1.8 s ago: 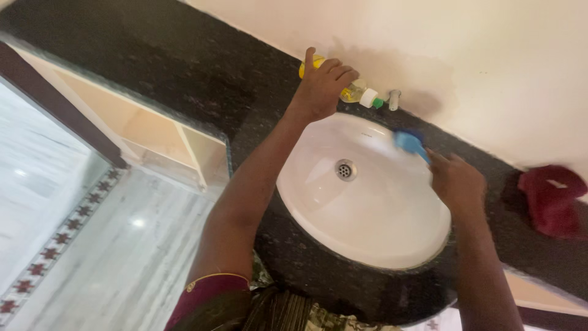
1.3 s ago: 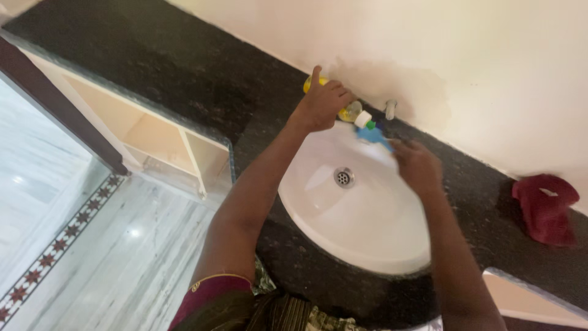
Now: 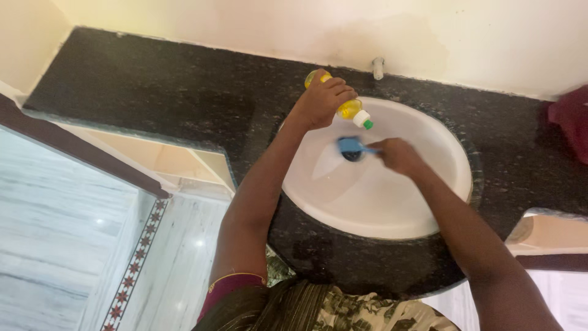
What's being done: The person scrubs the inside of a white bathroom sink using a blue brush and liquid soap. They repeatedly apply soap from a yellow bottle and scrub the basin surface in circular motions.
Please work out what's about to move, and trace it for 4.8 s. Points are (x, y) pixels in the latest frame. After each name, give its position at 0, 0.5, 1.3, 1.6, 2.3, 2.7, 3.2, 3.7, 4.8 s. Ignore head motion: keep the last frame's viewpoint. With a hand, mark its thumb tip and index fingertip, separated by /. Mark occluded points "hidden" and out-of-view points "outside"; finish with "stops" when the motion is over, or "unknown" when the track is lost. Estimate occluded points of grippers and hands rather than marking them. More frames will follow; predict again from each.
blue scrub brush: (361, 148) (388, 148) (334, 166) (370, 177) (374, 140) (370, 141) (382, 146) (363, 151) (359, 152)
right hand: (379, 156)/(365, 146) (399, 158)/(394, 149) (361, 171)/(350, 164) (389, 174)/(383, 169) (388, 148)/(381, 137) (382, 149)/(376, 139) (395, 155)/(391, 145) (377, 163)/(371, 152) (384, 155)/(374, 148)

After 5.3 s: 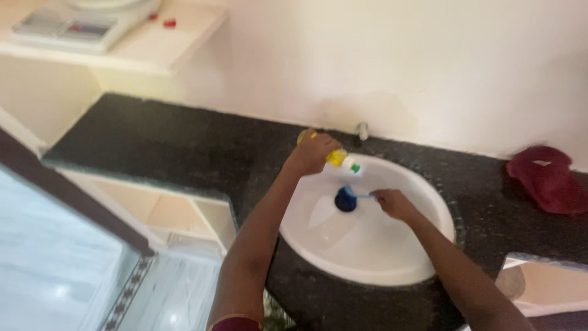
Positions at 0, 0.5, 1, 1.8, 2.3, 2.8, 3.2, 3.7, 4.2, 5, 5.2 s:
yellow liquid soap bottle: (328, 152) (324, 157) (325, 154) (328, 145) (326, 151) (320, 142) (318, 144) (316, 140) (318, 136) (340, 151) (342, 155)
blue scrub brush: (355, 196) (351, 210) (345, 218) (367, 187) (379, 199) (364, 165) (450, 194) (381, 165) (321, 182) (333, 220) (357, 195)
left hand: (323, 156)/(338, 149) (320, 162)/(335, 154) (320, 161)/(335, 153) (325, 147)/(339, 141) (322, 151)/(336, 147) (316, 146)/(329, 136) (313, 147)/(327, 136) (315, 142)/(327, 132) (316, 139)/(326, 127) (335, 157)/(346, 142) (336, 161)/(348, 146)
right hand: (374, 201)/(366, 196) (372, 208)/(365, 205) (369, 215)/(360, 213) (382, 196)/(377, 186) (391, 204)/(386, 198) (379, 170)/(372, 163) (464, 198)/(460, 192) (399, 175)/(390, 169) (347, 190)/(338, 184) (358, 215)/(347, 210) (372, 202)/(365, 195)

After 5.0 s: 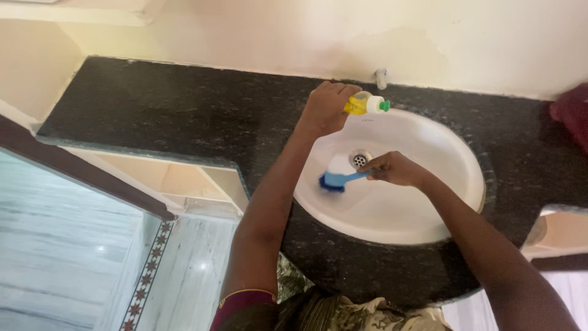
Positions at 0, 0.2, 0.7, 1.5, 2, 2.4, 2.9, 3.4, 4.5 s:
yellow liquid soap bottle: (351, 101) (353, 106) (351, 137) (353, 130) (354, 127) (351, 123) (345, 122) stops
blue scrub brush: (345, 178) (371, 149) (393, 156) (338, 177) (353, 154) (401, 149) (404, 153) (362, 162) (349, 173)
left hand: (345, 108)/(358, 90) (346, 113)/(360, 94) (347, 151)/(356, 130) (345, 144)/(357, 122) (350, 141)/(360, 118) (348, 137)/(355, 112) (349, 132)/(348, 111) (347, 131)/(346, 109) (345, 136)/(345, 113)
right hand: (373, 172)/(361, 167) (388, 157)/(381, 149) (406, 161)/(399, 154) (364, 181)/(354, 173) (368, 162)/(362, 151) (415, 155)/(409, 149) (418, 157)/(413, 147) (378, 169)/(370, 159) (381, 172)/(369, 165)

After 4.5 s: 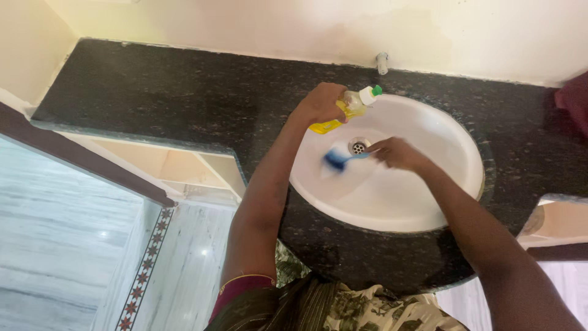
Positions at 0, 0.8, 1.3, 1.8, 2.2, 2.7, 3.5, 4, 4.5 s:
blue scrub brush: (347, 159) (412, 174) (361, 157) (359, 154) (341, 168) (371, 142) (386, 134) (342, 154) (337, 167)
right hand: (379, 159)/(367, 151) (440, 160)/(437, 157) (388, 155)/(381, 148) (385, 154)/(374, 148) (378, 168)/(361, 160) (394, 142)/(383, 133) (407, 142)/(400, 132) (369, 155)/(361, 148) (369, 167)/(359, 165)

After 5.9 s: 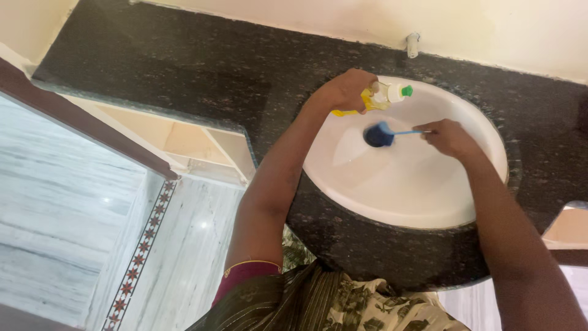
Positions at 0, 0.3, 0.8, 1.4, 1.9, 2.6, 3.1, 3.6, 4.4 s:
yellow liquid soap bottle: (369, 97) (370, 97) (371, 99) (369, 100) (370, 99) (359, 96) (346, 54) (368, 90) (343, 27)
blue scrub brush: (394, 133) (354, 159) (372, 134) (410, 150) (449, 154) (451, 129) (366, 85) (533, 178) (388, 81)
left hand: (363, 114)/(374, 89) (361, 113)/(373, 89) (362, 114)/(373, 91) (360, 114)/(372, 91) (361, 115)/(373, 92) (359, 109)/(360, 84) (356, 66)/(348, 44) (363, 103)/(365, 83) (346, 39)/(346, 8)
right hand: (420, 140)/(409, 131) (391, 157)/(378, 152) (398, 143)/(387, 136) (440, 149)/(426, 145) (465, 152)/(458, 149) (472, 137)/(467, 128) (389, 94)/(382, 84) (584, 178)/outside (413, 91)/(403, 80)

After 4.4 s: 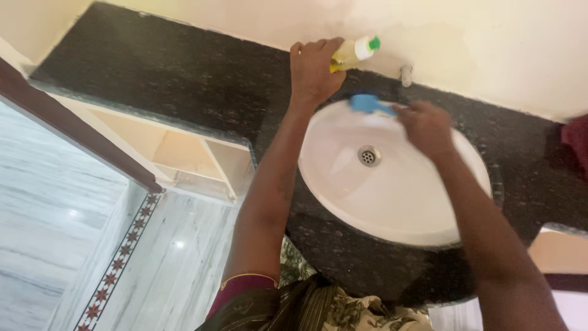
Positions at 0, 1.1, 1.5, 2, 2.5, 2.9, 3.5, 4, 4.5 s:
yellow liquid soap bottle: (338, 57) (338, 74) (358, 94) (358, 101) (361, 107) (361, 109) (363, 113) (356, 122) (356, 123)
blue scrub brush: (378, 107) (399, 223) (362, 198) (392, 204) (373, 203) (352, 171) (334, 171) (348, 184) (340, 164)
left hand: (341, 68)/(341, 41) (332, 77)/(348, 59) (356, 102)/(371, 86) (353, 107)/(370, 94) (352, 111)/(372, 99) (354, 113)/(373, 99) (358, 129)/(371, 105) (350, 136)/(358, 115) (349, 136)/(360, 116)
right hand: (400, 116)/(391, 106) (424, 227)/(413, 216) (394, 198)/(385, 192) (415, 210)/(408, 200) (400, 207)/(389, 197) (372, 177)/(365, 166) (364, 177)/(353, 167) (377, 185)/(365, 178) (370, 172)/(359, 163)

